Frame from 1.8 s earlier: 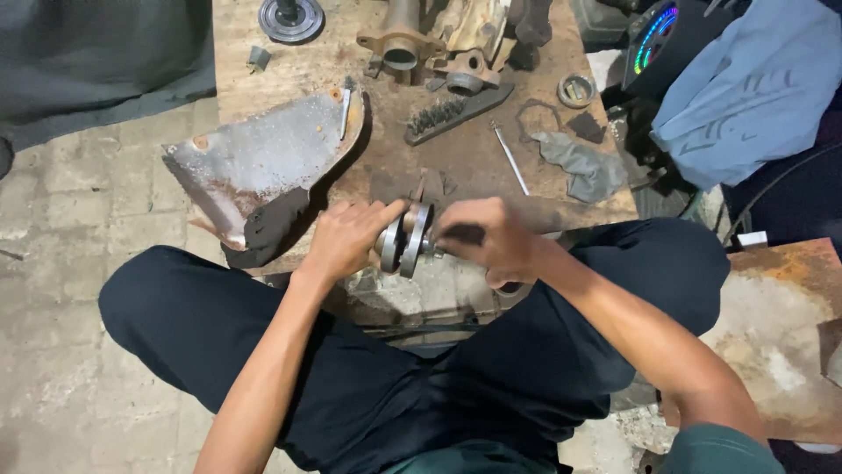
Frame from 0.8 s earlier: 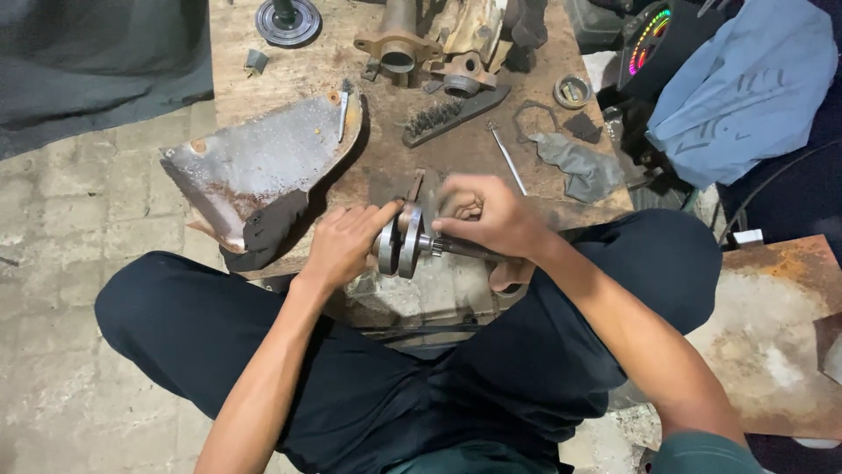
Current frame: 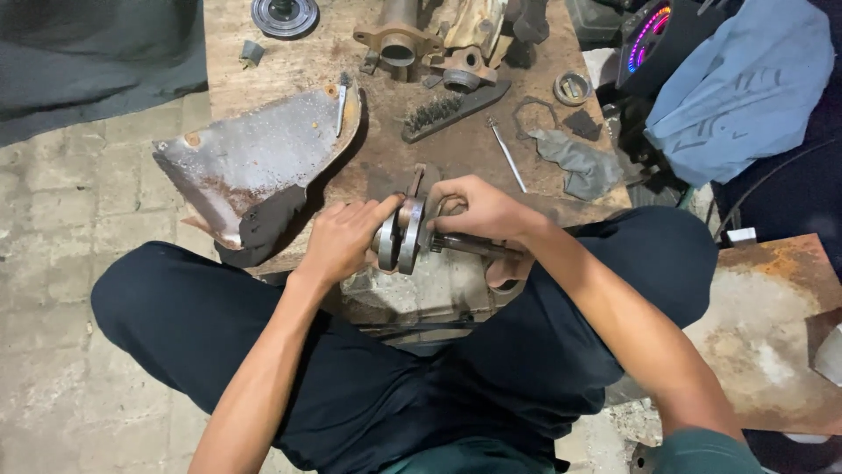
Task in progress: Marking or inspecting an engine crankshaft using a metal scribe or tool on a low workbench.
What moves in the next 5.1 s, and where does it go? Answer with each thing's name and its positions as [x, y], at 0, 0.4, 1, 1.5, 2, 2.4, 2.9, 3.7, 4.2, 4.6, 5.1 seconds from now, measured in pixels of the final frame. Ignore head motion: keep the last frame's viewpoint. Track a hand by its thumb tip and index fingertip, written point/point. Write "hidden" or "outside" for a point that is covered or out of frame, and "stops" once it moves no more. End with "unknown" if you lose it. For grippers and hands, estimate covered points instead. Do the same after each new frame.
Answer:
steel crankshaft with connecting rod: [400, 236] [403, 237] [409, 235] [405, 225] [408, 223] [407, 223] [407, 220] [406, 221] [410, 225] [407, 219] [409, 212]
small grey piece of sandpaper: [432, 226] [431, 230] [445, 216] [452, 212] [453, 208] [454, 208] [451, 208] [450, 208] [451, 210] [450, 206] [455, 198]
left hand: [369, 261]/[397, 195] [382, 263]/[403, 191] [434, 280]/[424, 230] [432, 272]/[425, 222] [436, 253]/[422, 253] [432, 274]/[434, 232] [435, 246]/[432, 224] [435, 258]/[429, 229] [440, 254]/[434, 234] [429, 242]/[433, 225] [428, 227]/[436, 211]
right hand: [433, 227]/[427, 215] [436, 232]/[434, 227] [430, 224]/[431, 223] [459, 225]/[445, 209] [453, 221]/[443, 202] [461, 219]/[443, 198] [458, 221]/[442, 197] [458, 227]/[442, 189] [461, 233]/[451, 186] [461, 231]/[456, 179] [457, 221]/[456, 174]

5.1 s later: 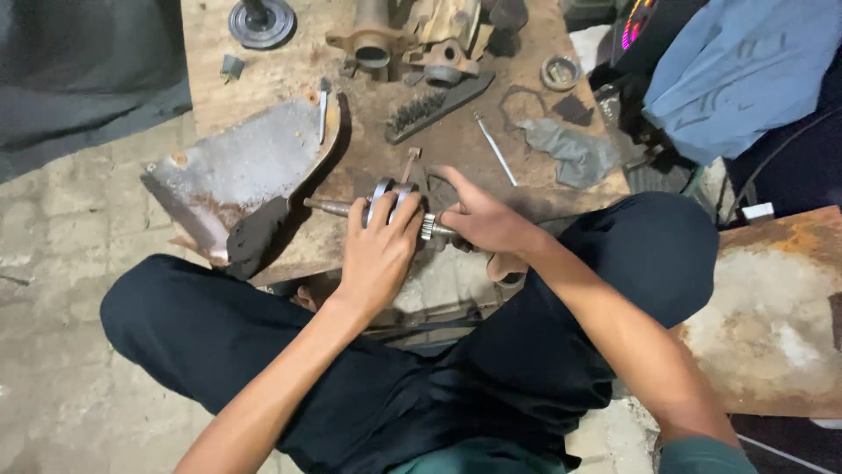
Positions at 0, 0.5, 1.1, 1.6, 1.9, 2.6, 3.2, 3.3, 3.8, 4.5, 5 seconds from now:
left hand: [411, 225]/[418, 209] [411, 219]/[416, 205] [407, 221]/[415, 202] [408, 223]/[416, 211] [414, 231]/[412, 219] [416, 221]/[413, 223] [417, 220]/[417, 204] [424, 227]/[419, 213] [419, 244]/[412, 243] [421, 194]/[411, 196] [379, 223]/[371, 181]
right hand: [443, 216]/[441, 169] [444, 212]/[431, 168] [439, 215]/[442, 161] [438, 214]/[439, 162] [439, 220]/[434, 164] [444, 218]/[434, 163] [442, 220]/[431, 163] [444, 222]/[432, 161] [436, 229]/[430, 166] [438, 185]/[419, 175] [432, 209]/[426, 205]

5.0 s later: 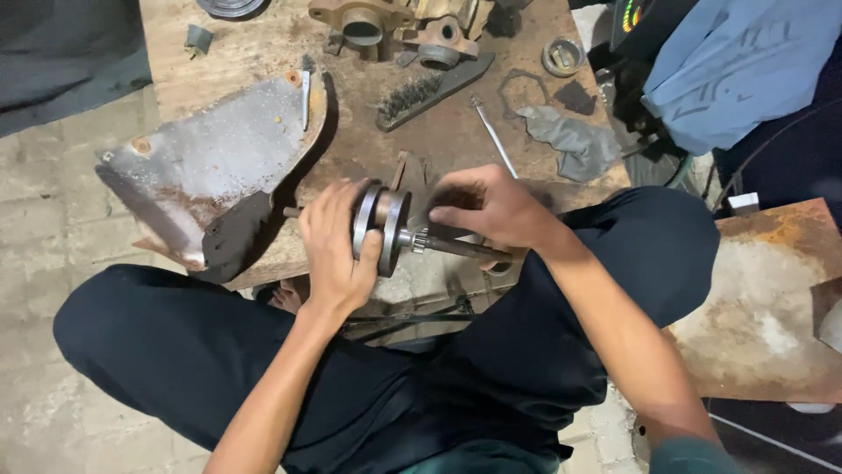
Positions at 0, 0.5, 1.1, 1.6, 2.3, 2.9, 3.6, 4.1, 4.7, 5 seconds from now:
small grey piece of sandpaper: [453, 200] [414, 223] [416, 219] [417, 217] [420, 214] [423, 208] [431, 216] [438, 208] [469, 170] [482, 189]
left hand: [378, 234]/[367, 183] [375, 241]/[373, 186] [378, 232]/[375, 182] [381, 247]/[378, 186] [371, 255]/[378, 188] [377, 251]/[379, 187] [379, 247]/[382, 188] [380, 244]/[383, 185] [385, 232]/[388, 179] [387, 198]/[387, 173]
right hand: [435, 214]/[427, 210] [418, 219]/[405, 211] [408, 236]/[418, 243] [420, 220]/[420, 223] [407, 234]/[419, 204] [418, 227]/[415, 213] [413, 235]/[418, 212] [421, 208]/[438, 209] [475, 173]/[453, 135] [474, 155]/[459, 159]

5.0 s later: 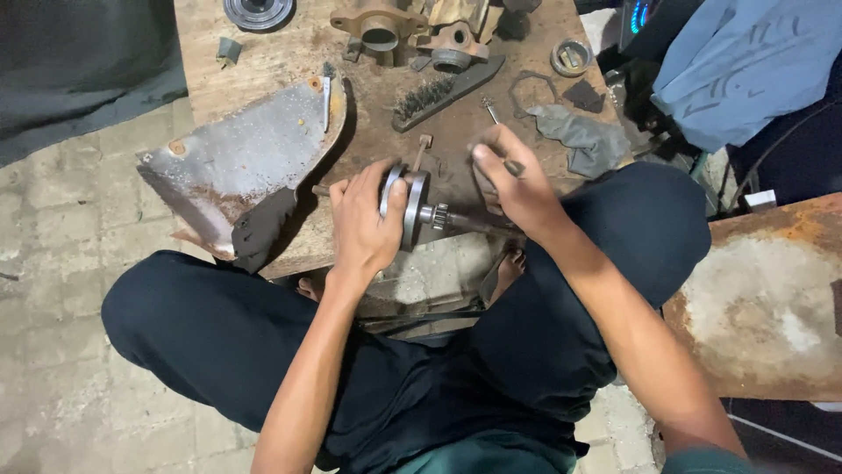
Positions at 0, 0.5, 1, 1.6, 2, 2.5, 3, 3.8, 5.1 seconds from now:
small grey piece of sandpaper: [489, 178] [483, 214] [490, 200] [488, 200] [491, 203] [495, 176] [481, 187] [466, 166] [432, 193]
left hand: [401, 184]/[400, 163] [374, 187]/[362, 210] [377, 176]/[369, 171] [374, 153]/[362, 176] [404, 212]/[380, 170] [406, 212]/[382, 173] [402, 212]/[383, 177] stops
right hand: [483, 145]/[468, 149] [456, 229]/[462, 237] [459, 211]/[474, 217] [461, 212]/[477, 219] [460, 211]/[476, 222] [500, 143]/[510, 123] [485, 164]/[485, 179] [461, 181]/[454, 156] [429, 226]/[422, 180]

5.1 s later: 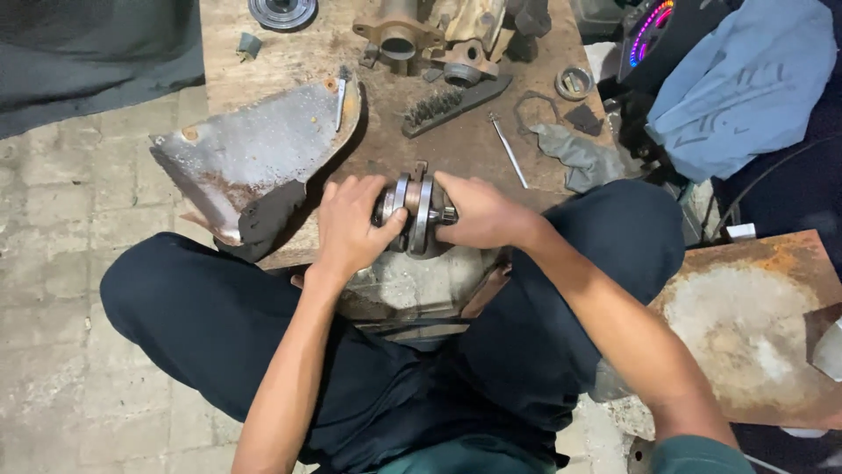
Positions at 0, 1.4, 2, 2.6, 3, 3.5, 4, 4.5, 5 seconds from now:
small grey piece of sandpaper: [439, 200] [449, 199] [472, 166] [459, 200] [455, 198] [443, 207] [453, 208] [465, 199] [465, 192]
left hand: [409, 215]/[391, 188] [414, 220]/[394, 190] [412, 217]/[392, 189] [415, 216]/[394, 193] [413, 217]/[395, 193] [414, 220]/[394, 193] [444, 255]/[429, 208] [442, 250]/[440, 201] [453, 263]/[447, 210]
right hand: [435, 231]/[429, 188] [443, 220]/[439, 199] [474, 176]/[457, 148] [449, 203]/[439, 202] [448, 208]/[445, 190] [444, 225]/[444, 192] [438, 221]/[439, 213] [466, 225]/[441, 178] [458, 242]/[462, 163]

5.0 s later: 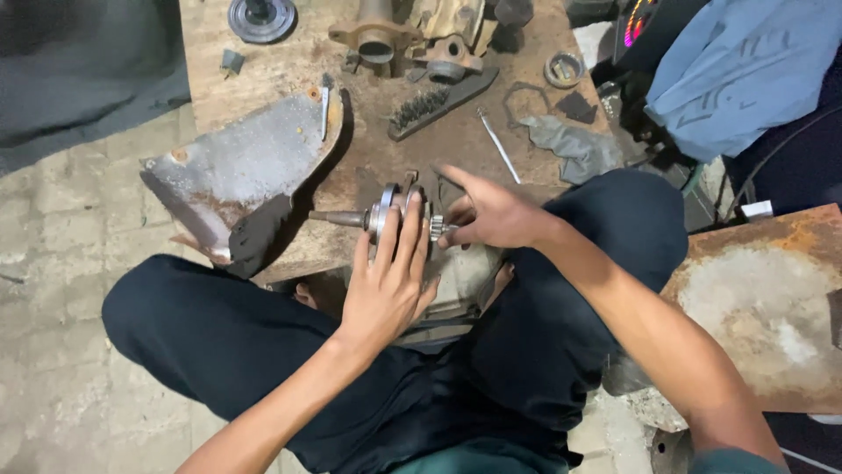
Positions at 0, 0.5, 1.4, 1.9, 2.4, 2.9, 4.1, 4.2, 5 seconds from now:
small grey piece of sandpaper: [447, 195] [457, 214] [448, 215] [440, 208] [432, 202] [429, 192] [430, 230] [431, 232] hidden
left hand: [437, 269]/[425, 216] [424, 255]/[420, 201] [435, 288]/[425, 246] [435, 285]/[426, 249] [435, 285]/[439, 257] [428, 274]/[418, 251] [417, 257]/[420, 236] [417, 252]/[422, 228] [392, 234]/[395, 186]
right hand: [443, 247]/[445, 165] [445, 232]/[438, 209] [436, 232]/[434, 201] [425, 262]/[420, 198] [440, 195]/[436, 196] [436, 207]/[429, 170] [433, 243]/[432, 235] [430, 233]/[430, 224] [431, 255]/[431, 253]

